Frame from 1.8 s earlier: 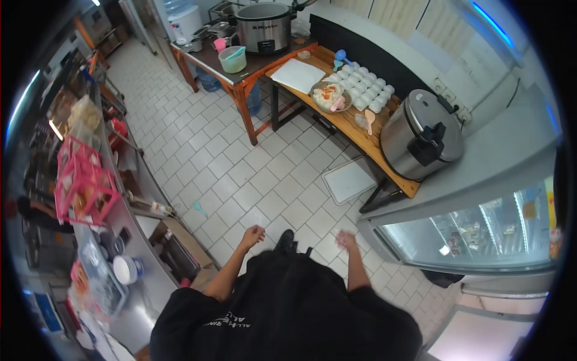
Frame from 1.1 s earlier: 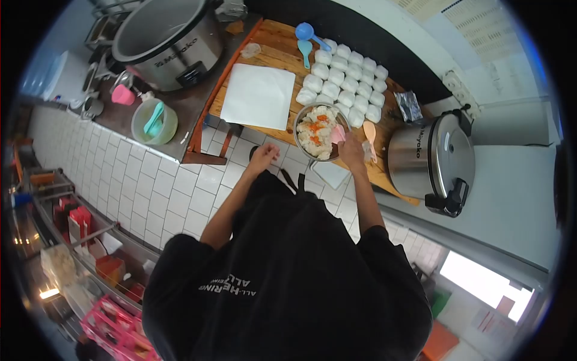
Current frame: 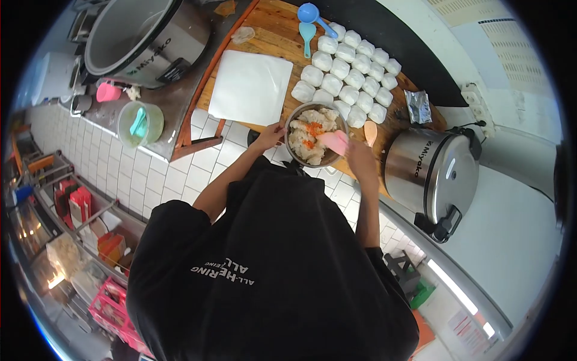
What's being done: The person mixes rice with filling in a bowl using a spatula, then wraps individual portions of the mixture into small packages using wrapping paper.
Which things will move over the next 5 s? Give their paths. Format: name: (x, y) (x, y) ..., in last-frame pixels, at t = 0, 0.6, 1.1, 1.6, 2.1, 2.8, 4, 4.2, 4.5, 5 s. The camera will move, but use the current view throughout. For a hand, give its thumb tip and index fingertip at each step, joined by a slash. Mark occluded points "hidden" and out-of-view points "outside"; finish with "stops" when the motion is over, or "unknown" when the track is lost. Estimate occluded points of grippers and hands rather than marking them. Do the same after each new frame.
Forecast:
pink rice spatula: (335, 142) (329, 152) (315, 139) (306, 133) (316, 123) (320, 128) (328, 149) (336, 139) (326, 146) (311, 154)
left hand: (286, 129)/(285, 133) (286, 145)/(287, 147) (288, 145)/(287, 148) (289, 147)/(290, 144) stops
right hand: (348, 142)/(347, 144) (336, 144)/(336, 146) (324, 132)/(330, 134) (316, 122)/(323, 124) (321, 111)/(329, 113) (326, 121)/(331, 122) (338, 146)/(339, 149) (344, 145)/(343, 145) (336, 148)/(337, 148) (327, 144)/(330, 146)

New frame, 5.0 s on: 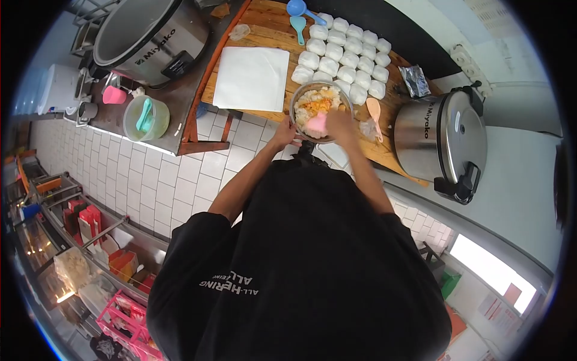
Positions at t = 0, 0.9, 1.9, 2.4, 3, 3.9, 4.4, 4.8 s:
pink rice spatula: (318, 124) (318, 108) (323, 106) (308, 107) (316, 100) (326, 97) (319, 108) (319, 112)
right hand: (332, 114)/(336, 117) (317, 105)/(328, 110) (327, 99)/(334, 105) (314, 102)/(321, 107) (328, 99)/(330, 100) (338, 98)/(338, 95) (330, 112)/(330, 108) (331, 111)/(331, 111)

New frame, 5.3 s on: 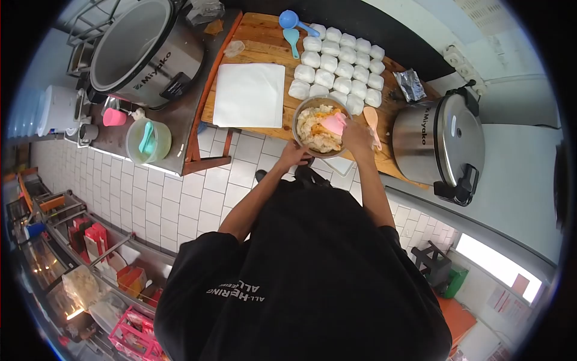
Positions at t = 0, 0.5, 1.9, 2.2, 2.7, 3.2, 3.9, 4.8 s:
pink rice spatula: (334, 124) (327, 110) (328, 124) (323, 111) (320, 122) (318, 131) (327, 116) (325, 127)
left hand: (305, 145)/(302, 140) (300, 133)/(300, 133) (307, 142)/(305, 142) (306, 141)/(306, 137) (306, 139)/(305, 137) (307, 143)/(307, 136) (307, 140)/(308, 134) (318, 150)/(319, 149)
right hand: (344, 130)/(345, 128) (333, 108)/(335, 106) (337, 125)/(337, 120) (330, 108)/(330, 103) (327, 122)/(327, 115) (326, 133)/(328, 126) (332, 112)/(326, 107) (335, 128)/(335, 122)

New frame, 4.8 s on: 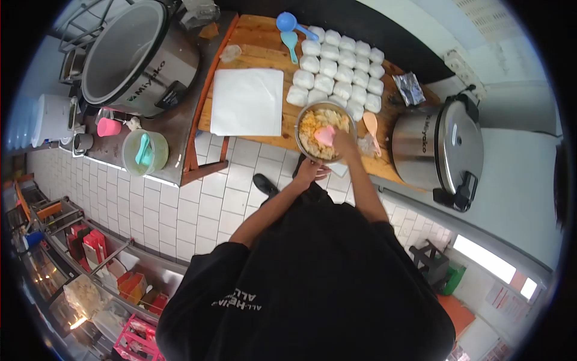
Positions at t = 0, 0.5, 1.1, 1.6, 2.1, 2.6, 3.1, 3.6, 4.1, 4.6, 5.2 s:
pink rice spatula: (325, 135) (323, 118) (313, 143) (312, 132) (328, 144) (327, 115) (317, 133) (331, 132) (314, 132) (317, 129) (320, 136)
left hand: (318, 158)/(319, 157) (300, 141)/(298, 141) (300, 143)/(299, 144) (298, 138)/(296, 138) (304, 147)/(303, 148) (300, 141)/(298, 142) (300, 141)/(299, 143) (301, 144)/(300, 145) (302, 144)/(300, 145) (300, 139)/(300, 141) (305, 147)/(305, 148)
right hand: (335, 136)/(335, 130) (329, 114)/(328, 116) (325, 139)/(325, 132) (322, 130)/(318, 121) (334, 144)/(334, 135) (335, 115)/(336, 111) (330, 136)/(327, 125) (335, 129)/(334, 122) (324, 138)/(325, 129) (324, 129)/(322, 122) (331, 135)/(331, 126)

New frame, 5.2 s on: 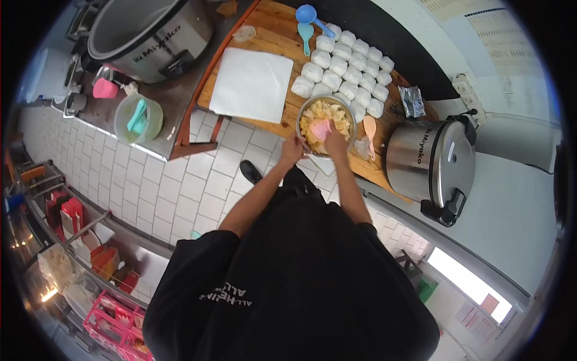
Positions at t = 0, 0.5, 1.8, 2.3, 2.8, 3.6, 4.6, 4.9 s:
pink rice spatula: (320, 130) (323, 115) (320, 129) (331, 113) (319, 130) (332, 112) (316, 125) (319, 130)
right hand: (332, 131)/(333, 123) (329, 112)/(329, 114) (328, 126)/(328, 121) (340, 118)/(341, 112) (329, 131)/(329, 125) (342, 113)/(343, 106) (326, 131)/(327, 119) (331, 129)/(332, 119)

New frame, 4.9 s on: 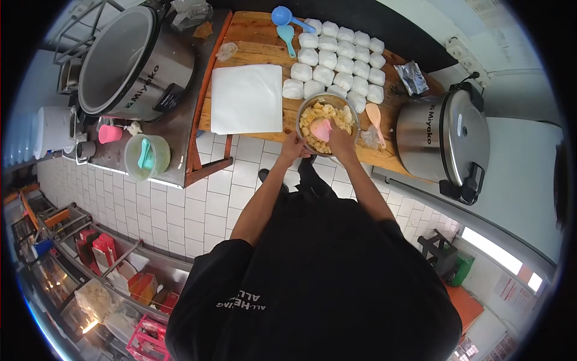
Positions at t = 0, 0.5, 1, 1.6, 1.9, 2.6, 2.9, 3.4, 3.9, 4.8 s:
pink rice spatula: (321, 130) (326, 123) (342, 107) (311, 126) (315, 114) (325, 116) (314, 105) (316, 110) (338, 106) (323, 121)
right hand: (332, 126)/(332, 116) (338, 128)/(336, 119) (350, 108)/(349, 101) (322, 126)/(317, 112) (328, 120)/(325, 106) (333, 114)/(332, 106) (326, 100)/(324, 95) (325, 114)/(325, 100) (346, 108)/(343, 102) (329, 121)/(327, 109)

